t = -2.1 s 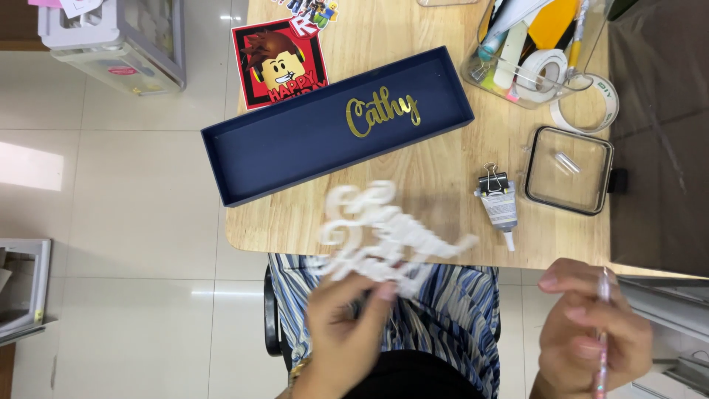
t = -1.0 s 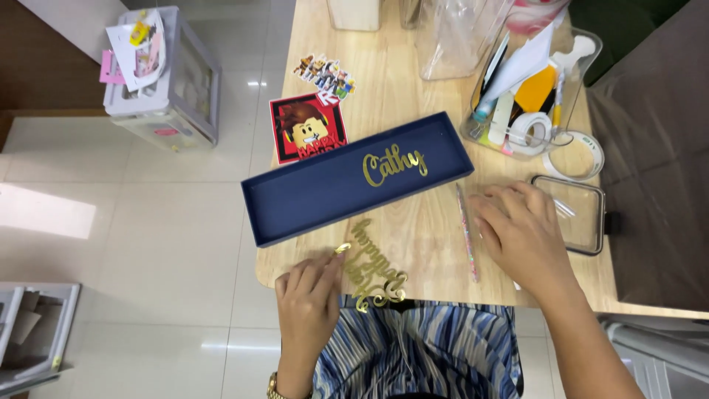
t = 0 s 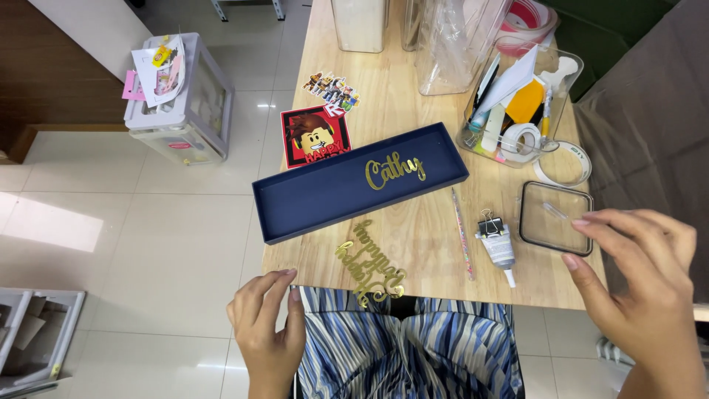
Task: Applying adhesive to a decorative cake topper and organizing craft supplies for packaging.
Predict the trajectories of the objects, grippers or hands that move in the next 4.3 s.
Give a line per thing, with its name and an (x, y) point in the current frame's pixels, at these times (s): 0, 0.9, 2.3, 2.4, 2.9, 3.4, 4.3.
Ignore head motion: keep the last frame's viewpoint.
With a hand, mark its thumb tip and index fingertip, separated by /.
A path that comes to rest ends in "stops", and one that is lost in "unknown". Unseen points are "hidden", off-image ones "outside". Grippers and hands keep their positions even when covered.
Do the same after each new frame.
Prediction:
gold and white Happy Birthday cake topper: (370, 265) (370, 265) (370, 265) (370, 265) (370, 265) (371, 265) (398, 294)
left hand: (291, 291)/(296, 276) (306, 286)/(312, 272) (314, 290)/(319, 278) (321, 291)/(326, 279) (344, 293)/(346, 280) (369, 298)/(373, 261) (405, 279)/(411, 272)
right hand: (566, 252)/(579, 227) (545, 253)/(548, 225) outside/(591, 370) outside unknown

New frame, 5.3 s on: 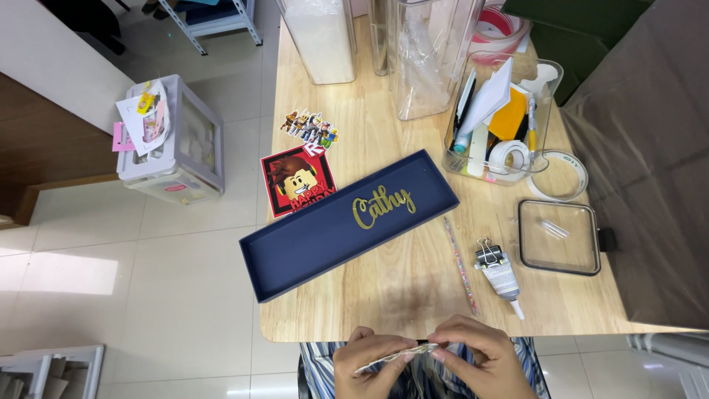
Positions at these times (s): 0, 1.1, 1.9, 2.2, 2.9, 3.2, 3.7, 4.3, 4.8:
gold and white Happy Birthday cake topper: (397, 355) (380, 345) (461, 363) (457, 364) (443, 354) (393, 344) (338, 338) (424, 385) (434, 373)
glue tube with black binder clip: (500, 275) (500, 275) (500, 275) (500, 275) (500, 275) (500, 275) (506, 261) (527, 257) (467, 278)
pink patterned craft pen: (461, 266) (461, 266) (459, 253) (461, 259) (482, 249) (479, 245) (482, 234) stops
small white glue cap: (517, 310) hidden hidden hidden hidden hidden hidden hidden (467, 306)
left hand: (415, 350)/(413, 344) (386, 346)/(384, 341) (455, 378)/(437, 366) (455, 376)/(429, 368) (443, 358)/(434, 351) (398, 349)/(402, 342) (337, 338)/(347, 341) (421, 385)/(417, 379) (431, 376)/(414, 373)
right hand: (432, 351)/(427, 342) (477, 289)/(479, 280) (466, 283)/(471, 278) (471, 278)/(471, 270) (479, 278)/(481, 272) (482, 272)/(485, 268) (515, 260)/(517, 246) (517, 271)/(530, 255) (461, 268)/(447, 245)

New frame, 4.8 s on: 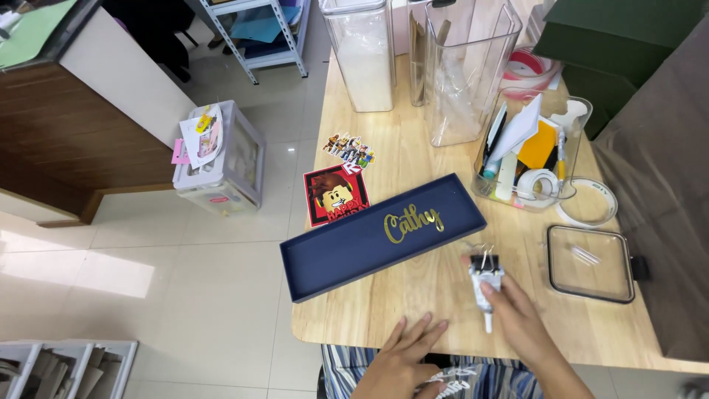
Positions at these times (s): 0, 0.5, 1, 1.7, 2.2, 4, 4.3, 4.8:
gold and white Happy Birthday cake topper: (452, 382) (383, 320) (383, 291) (370, 302) (363, 298) stops
glue tube with black binder clip: (486, 284) (516, 280) (527, 284) (530, 287) (533, 286) hidden (596, 318) (559, 330)
small white glue cap: (489, 323) (512, 318) (525, 323) (527, 326) (527, 324) hidden hidden (482, 273)
navy box with gold Cathy lettering: (382, 237) (382, 237) (380, 220) stops
left hand: (449, 383)/(433, 381) (384, 317)/(393, 308) (385, 286)/(392, 294) (367, 304)/(356, 272) (398, 344)/(403, 334) (448, 308)/(450, 303) (465, 264)/(468, 258) (354, 307)/(326, 293)
right hand: (484, 282)/(471, 261) (514, 280)/(496, 268) (527, 284)/(511, 289) (529, 288)/(523, 291) (542, 280)/(521, 290) (650, 327)/(643, 330) (621, 316)/(600, 305) (581, 319)/(553, 320)

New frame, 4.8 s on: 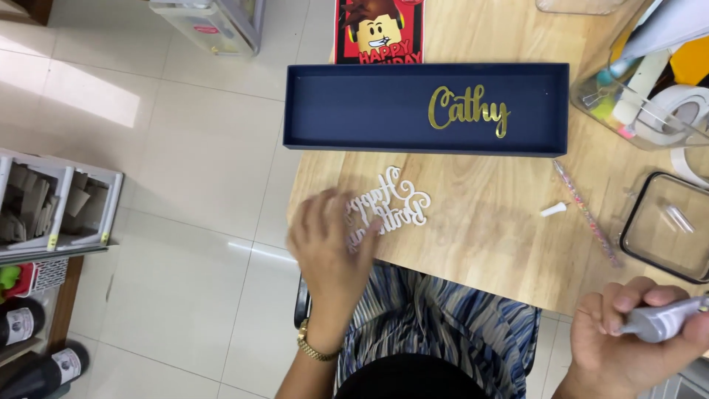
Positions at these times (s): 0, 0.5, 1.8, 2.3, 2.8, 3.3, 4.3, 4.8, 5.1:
gold and white Happy Birthday cake topper: (384, 207) (350, 230) (445, 281) (455, 273) (452, 275) (425, 281) (385, 254) (391, 112) (398, 104)
glue tube with black binder clip: (662, 320) (528, 314) (525, 363) (527, 358) (524, 358) (493, 347) (455, 272) (460, 149) (465, 135)
left hand: (383, 220)/(350, 194) (344, 250)/(319, 249) (472, 315)/(469, 305) (460, 304)/(455, 304) (467, 315)/(450, 279) (444, 306)/(430, 271) (413, 240)/(396, 206) (415, 100)/(399, 63) (424, 100)/(407, 61)
right hand: (701, 316)/(653, 303) (546, 292)/(493, 290) (563, 364)/(495, 300) (564, 364)/(503, 300) (561, 364)/(499, 300) (521, 345)/(465, 301) (473, 262)/(423, 245) (493, 129)/(437, 107) (497, 112)/(440, 95)

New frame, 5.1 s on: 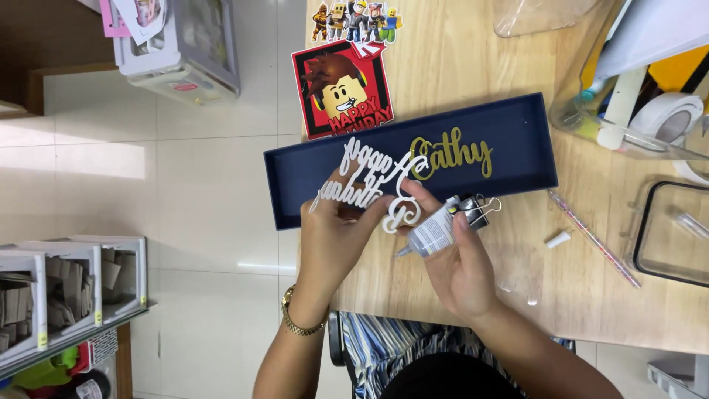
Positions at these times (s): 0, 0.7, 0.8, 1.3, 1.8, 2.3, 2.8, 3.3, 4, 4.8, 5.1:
gold and white Happy Birthday cake topper: (371, 184) (427, 323) (457, 360) outside stops
glue tube with black binder clip: (438, 231) (610, 360) outside outside outside outside outside outside outside outside outside
left hand: (390, 201)/(365, 163) (426, 329)/(428, 275) (464, 369)/(462, 309) outside outside outside stops
right hand: (462, 212)/(407, 184) (651, 371)/(577, 342) outside/(608, 395) outside outside outside outside outside outside outside outside

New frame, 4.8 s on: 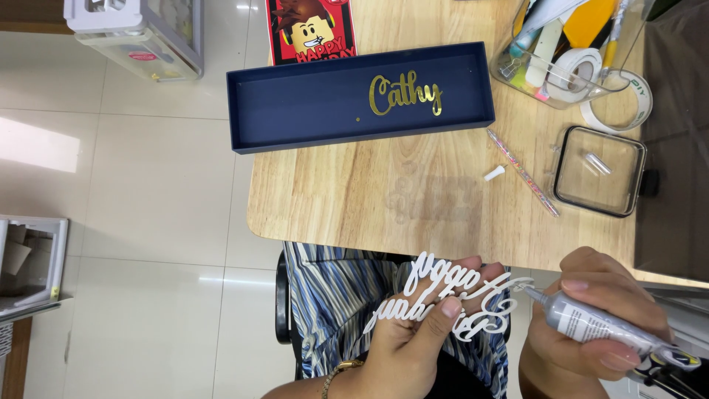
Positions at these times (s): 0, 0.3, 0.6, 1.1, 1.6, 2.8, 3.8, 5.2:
glue tube with black binder clip: (595, 327) (600, 324) (602, 318) (604, 323) (596, 332) (624, 336) (550, 344) (544, 352)
right hand: (628, 354)/(591, 289) (638, 355)/(603, 290) (638, 346)/(603, 285) (639, 351)/(608, 292) (631, 362)/(599, 298) (668, 375)/(618, 306) (560, 347)/(540, 300) (552, 371)/(534, 316)

